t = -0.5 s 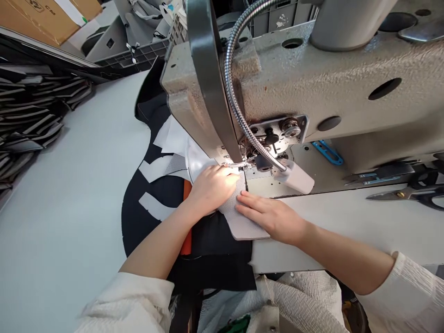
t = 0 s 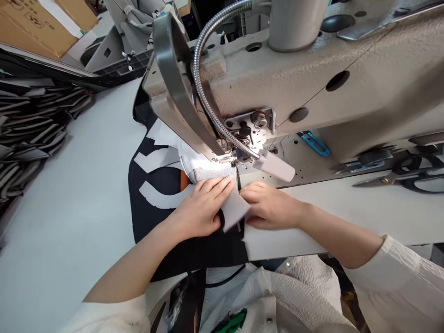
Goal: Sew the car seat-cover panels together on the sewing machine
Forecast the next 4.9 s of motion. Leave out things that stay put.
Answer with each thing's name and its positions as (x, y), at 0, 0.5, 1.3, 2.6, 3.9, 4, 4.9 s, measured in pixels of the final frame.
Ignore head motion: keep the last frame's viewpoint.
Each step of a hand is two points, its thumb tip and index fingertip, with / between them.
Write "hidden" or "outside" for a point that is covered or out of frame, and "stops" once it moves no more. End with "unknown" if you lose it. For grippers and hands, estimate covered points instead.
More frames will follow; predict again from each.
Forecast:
black and grey seat cover with orange strap: (182, 185) (183, 187) (185, 183) (184, 178) (185, 174) (184, 173) (182, 168)
left hand: (217, 209)/(234, 185) (227, 190)/(231, 182) (229, 194)/(239, 186) (221, 180)/(218, 189) (235, 195)/(242, 189) (233, 190)/(240, 183) (238, 198)/(241, 190)
right hand: (248, 221)/(245, 214) (216, 228)/(211, 234) (232, 214)/(227, 214) (242, 201)/(237, 191) (234, 212)/(228, 207) (236, 209)/(228, 202) (232, 221)/(229, 219)

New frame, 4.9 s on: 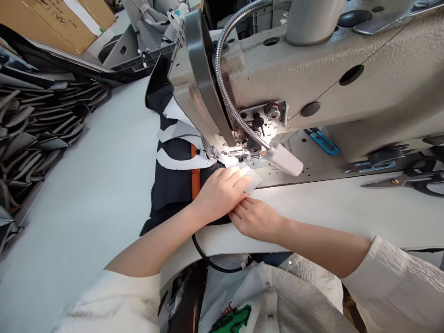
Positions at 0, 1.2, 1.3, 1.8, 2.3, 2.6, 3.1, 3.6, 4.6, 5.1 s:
black and grey seat cover with orange strap: (191, 159) (192, 154) (191, 151) (188, 147) (182, 143) (182, 141) (180, 136) (181, 133) (177, 131) (176, 122)
left hand: (244, 191)/(246, 184) (234, 176)/(243, 174) (235, 175)/(243, 173) (237, 178)/(241, 181) (238, 173)/(232, 178) (237, 171)/(236, 169) (229, 166)/(239, 168) (226, 161)/(235, 165) (210, 142)/(217, 142) (182, 152)/(178, 143)
right hand: (236, 213)/(233, 211) (235, 207)/(227, 199) (236, 208)/(226, 201) (218, 220)/(214, 199) (217, 216)/(214, 194) (218, 216)/(214, 195) (219, 214)/(215, 194) (220, 209)/(217, 189) (222, 220)/(212, 218) (230, 210)/(221, 211)

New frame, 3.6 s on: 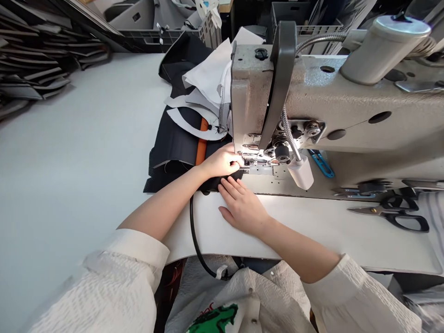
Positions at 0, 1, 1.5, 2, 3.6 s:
black and grey seat cover with orange strap: (198, 122) (192, 119) (192, 110) (94, 188) (132, 192)
left hand: (233, 160)/(241, 166) (222, 139)/(229, 140) (189, 141)/(185, 131) outside/(10, 150) (234, 173)/(240, 160)
right hand: (220, 207)/(219, 187) (222, 218)/(211, 215) (232, 210)/(221, 209) (233, 214)/(223, 214) (243, 206)/(230, 197)

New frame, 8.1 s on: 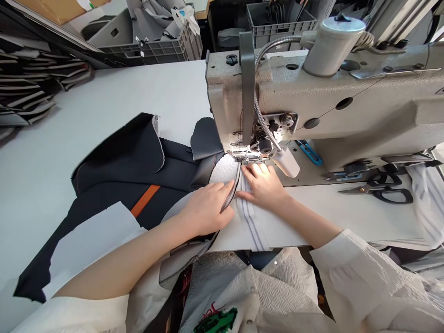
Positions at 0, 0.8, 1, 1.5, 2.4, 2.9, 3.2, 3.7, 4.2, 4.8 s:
black and grey seat cover with orange strap: (139, 199) (139, 201) (139, 200) (141, 199) (138, 198) (142, 193) (143, 198) (151, 202) (152, 199) (152, 195)
white striped fabric tape: (252, 225) (250, 228) (251, 228) (251, 227) (253, 228) (261, 224) (259, 224) (258, 228) (258, 221) (257, 223)
left hand: (227, 205)/(233, 184) (232, 205)/(238, 184) (232, 206)/(237, 181) (236, 206)/(239, 185) (241, 202)/(239, 180) (249, 197)/(242, 178) (223, 225)/(229, 198) (236, 213)/(237, 189) (233, 186)/(240, 175) (238, 175)/(235, 173)
right hand: (236, 192)/(243, 167) (237, 201)/(243, 168) (238, 205)/(243, 170) (247, 190)/(248, 178) (242, 175)/(237, 167) (244, 176)/(238, 170) (245, 176)/(238, 170) (249, 178)/(239, 171) (247, 172)/(241, 168) (245, 176)/(237, 171)

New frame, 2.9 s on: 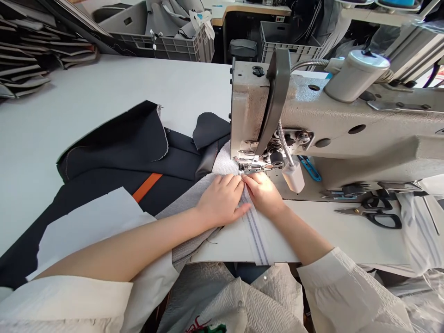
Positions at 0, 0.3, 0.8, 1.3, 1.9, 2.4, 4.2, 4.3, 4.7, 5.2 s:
black and grey seat cover with orange strap: (139, 190) (138, 195) (147, 201) (148, 197) (149, 193) (153, 196) (176, 182) (176, 187) (145, 193) (139, 196)
white striped fabric tape: (257, 236) (255, 235) (254, 239) (254, 232) (253, 234) (255, 231) (258, 255) (258, 255) (258, 255) (267, 245)
left hand: (250, 207)/(243, 186) (219, 234)/(229, 205) (235, 221)/(237, 197) (235, 193)/(241, 183) (240, 182)/(238, 180) (234, 178)/(232, 178) unknown
right hand: (246, 184)/(240, 177) (247, 184)/(239, 177) (250, 187)/(240, 178) (249, 181)/(243, 175) (247, 184)/(239, 178) (250, 182)/(242, 177) (224, 186)/(215, 196) (221, 187)/(211, 195) (216, 190)/(208, 205) (247, 201)/(235, 189)

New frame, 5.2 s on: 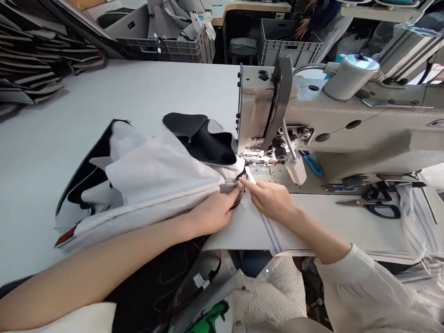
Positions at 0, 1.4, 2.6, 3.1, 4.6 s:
black and grey seat cover with orange strap: (156, 190) (167, 191) (171, 193) (173, 182) (171, 174)
white striped fabric tape: (272, 234) (263, 226) (262, 227) (266, 227) (272, 247)
left hand: (230, 208)/(241, 186) (237, 204)/(240, 179) (241, 195)/(247, 179) (247, 190)/(245, 182) unknown
right hand: (253, 194)/(241, 183) (253, 177)/(249, 172) (252, 180)/(244, 175) (256, 175)/(251, 170) (228, 222)/(221, 225)

